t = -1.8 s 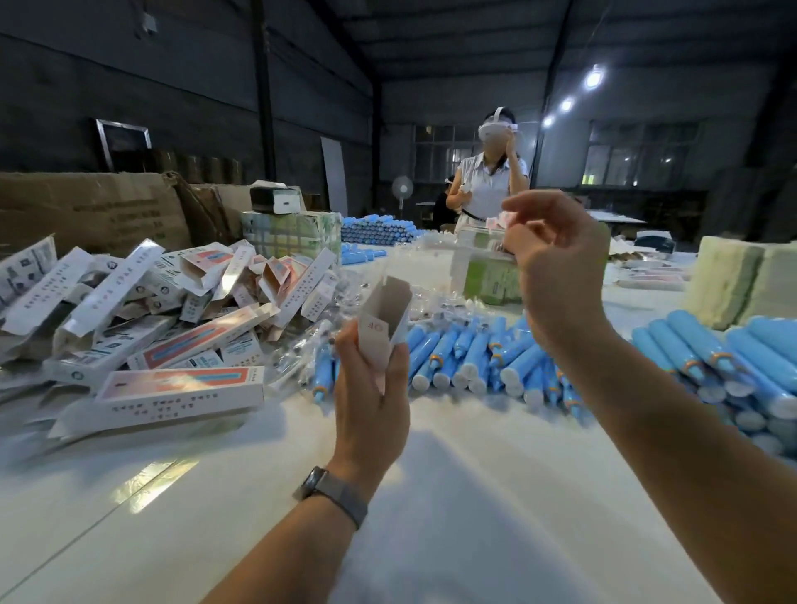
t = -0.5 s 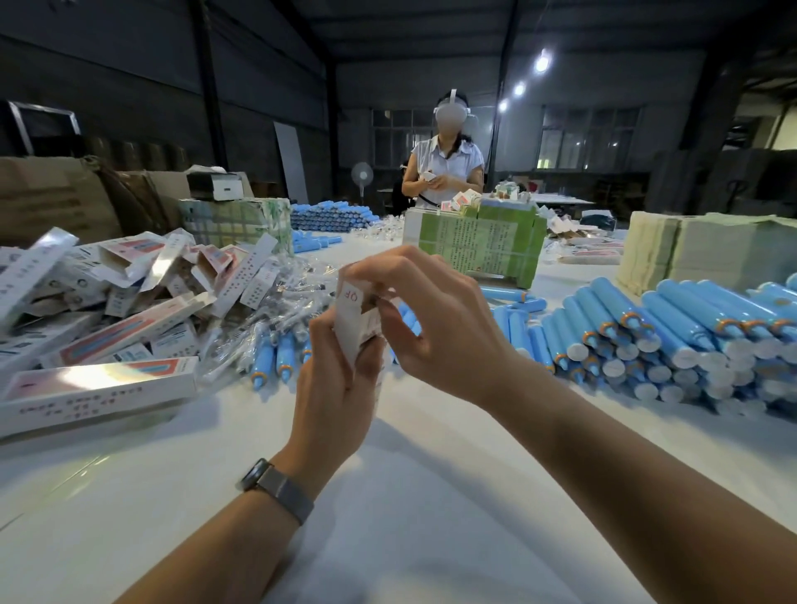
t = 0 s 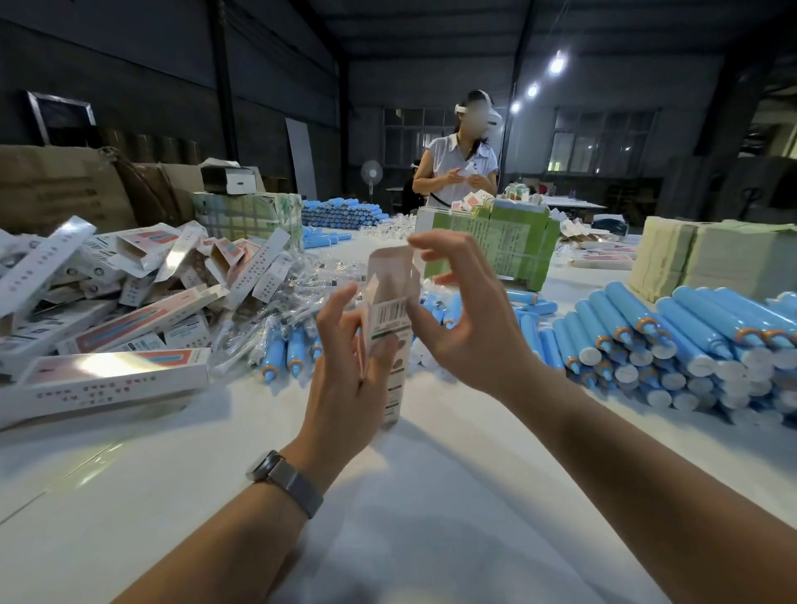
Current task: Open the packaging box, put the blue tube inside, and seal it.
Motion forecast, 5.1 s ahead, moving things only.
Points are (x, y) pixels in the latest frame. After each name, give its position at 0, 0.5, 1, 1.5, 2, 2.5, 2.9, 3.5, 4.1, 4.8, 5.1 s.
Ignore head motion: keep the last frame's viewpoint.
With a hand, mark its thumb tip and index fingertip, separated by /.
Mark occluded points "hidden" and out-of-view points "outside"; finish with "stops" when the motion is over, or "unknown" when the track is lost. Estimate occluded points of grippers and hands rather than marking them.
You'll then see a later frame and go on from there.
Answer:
white and pink toothbrush box: (389, 342) (393, 363) (399, 367) stops
left hand: (390, 332)/(365, 286) (389, 332)/(379, 290) (395, 335)/(389, 292) (397, 335)/(383, 287) (401, 335)/(390, 284) (409, 339)/(390, 292) (408, 335)/(392, 292) (415, 340)/(392, 273) (409, 335)/(395, 293) (406, 336)/(391, 298) (391, 339)/(391, 287)
right hand: (410, 301)/(409, 239) (404, 306)/(418, 241) (406, 301)/(424, 263) (411, 299)/(427, 253) (410, 294)/(407, 283) (399, 302)/(395, 280) (403, 295)/(400, 293) (404, 283)/(403, 283) (408, 293)/(402, 279) (412, 305)/(408, 293) (410, 294)/(413, 289)

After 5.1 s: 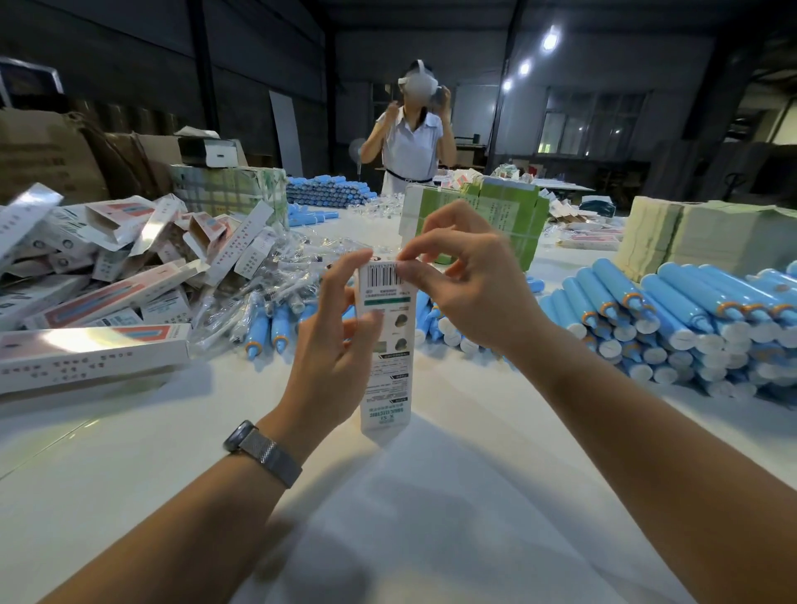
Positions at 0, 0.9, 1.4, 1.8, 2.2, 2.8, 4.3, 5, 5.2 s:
white and pink toothbrush box: (387, 342) hidden hidden outside hidden hidden hidden hidden hidden
white and pink toothbrush box: (87, 354) hidden hidden hidden (85, 355) (272, 238) (360, 326) (370, 288) (364, 288)
blue toothbrush handle tube: hidden hidden hidden hidden hidden hidden hidden (474, 207) (462, 169)

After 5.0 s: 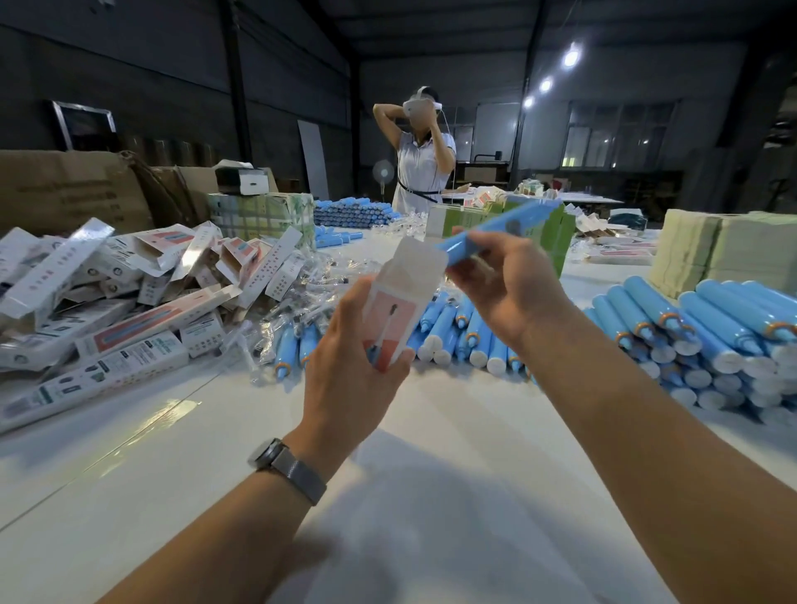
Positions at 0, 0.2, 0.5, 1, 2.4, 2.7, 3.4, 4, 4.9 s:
white and pink toothbrush box: (395, 311) (389, 312) (381, 305) (387, 312) (261, 269) (263, 274) (365, 308) (368, 312) (381, 363)
blue toothbrush handle tube: (498, 229) (485, 195) (505, 192) (452, 234) hidden hidden hidden hidden hidden
brush head in clear wrapper: hidden hidden hidden hidden hidden hidden (399, 254) (400, 295) hidden
left hand: (412, 353)/(372, 277) (398, 354)/(364, 278) (393, 350)/(357, 277) (394, 354)/(367, 279) (308, 285)/(213, 239) (315, 286)/(219, 239) (394, 336)/(336, 291) (401, 342)/(343, 291) (382, 322)/(366, 279)
right hand: (467, 237)/(465, 229) (466, 194)/(455, 196) (479, 188)/(484, 182) (412, 250)/(499, 142) unknown

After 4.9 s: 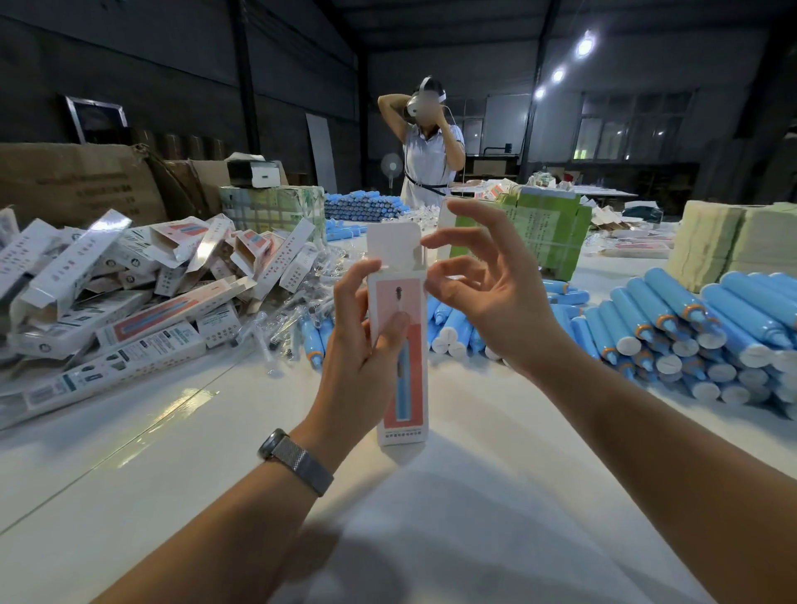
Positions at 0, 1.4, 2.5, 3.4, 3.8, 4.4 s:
white and pink toothbrush box: (401, 352) (423, 364) stops
left hand: (402, 311)/(388, 267) (406, 302)/(421, 287) (407, 288)/(415, 291) (415, 296)/(413, 264) (412, 296)/(413, 280) (403, 290)/(406, 290)
right hand: (426, 280)/(445, 213) (444, 279)/(473, 237) (431, 296)/(425, 283) (430, 276)/(431, 276) (434, 282)/(434, 282) (438, 298)/(437, 276)

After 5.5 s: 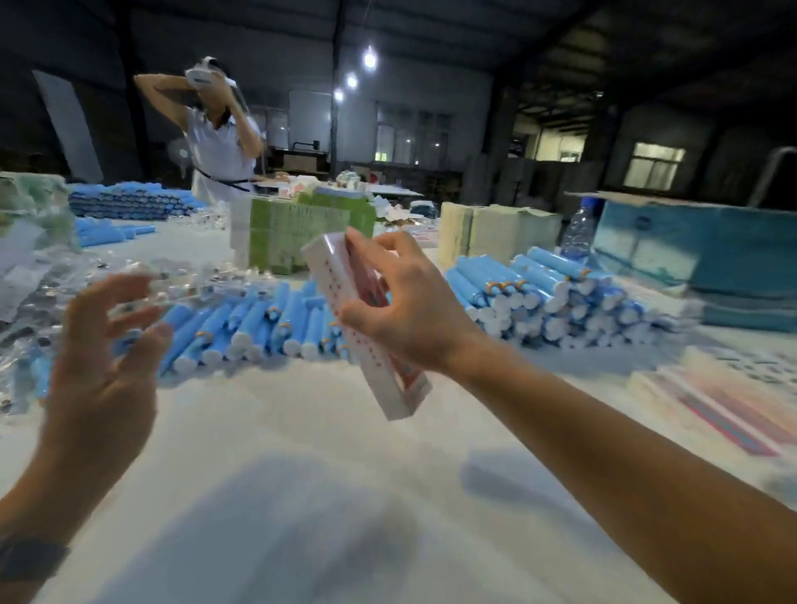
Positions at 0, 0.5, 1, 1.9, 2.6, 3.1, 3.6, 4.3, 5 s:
white and pink toothbrush box: hidden hidden hidden outside (156, 344) (121, 341) (117, 311) (120, 306) (96, 306)
blue toothbrush handle tube: hidden hidden hidden hidden hidden (262, 327) (235, 217) (161, 214) hidden

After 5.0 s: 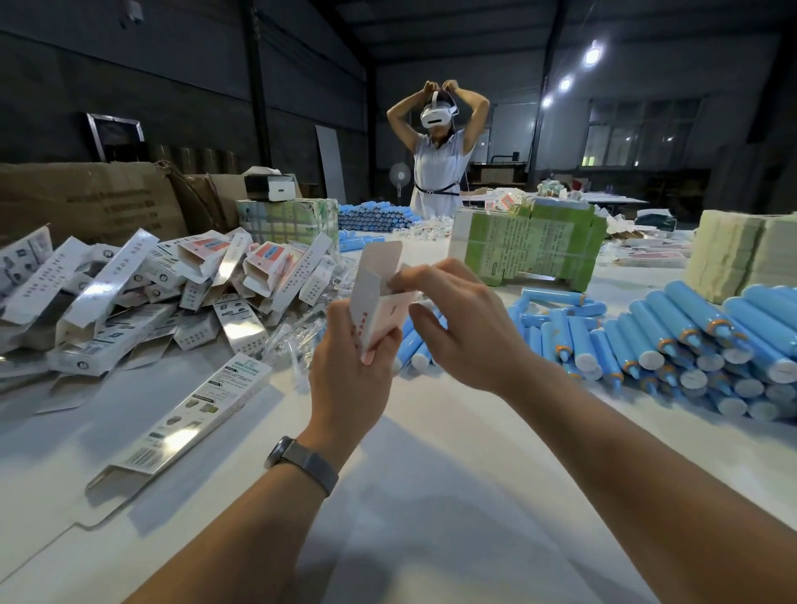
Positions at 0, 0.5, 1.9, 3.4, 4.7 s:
white and pink toothbrush box: (379, 305) (364, 297) (422, 321) (440, 377) (441, 381)
left hand: (393, 325)/(361, 316) (381, 321)/(349, 309) (442, 353)/(416, 331) (425, 331)/(427, 296) (427, 326)/(432, 302)
right hand: (416, 301)/(395, 279) (433, 305)/(417, 293) (438, 320)/(429, 297) (453, 312)/(465, 269) (455, 297)/(473, 276)

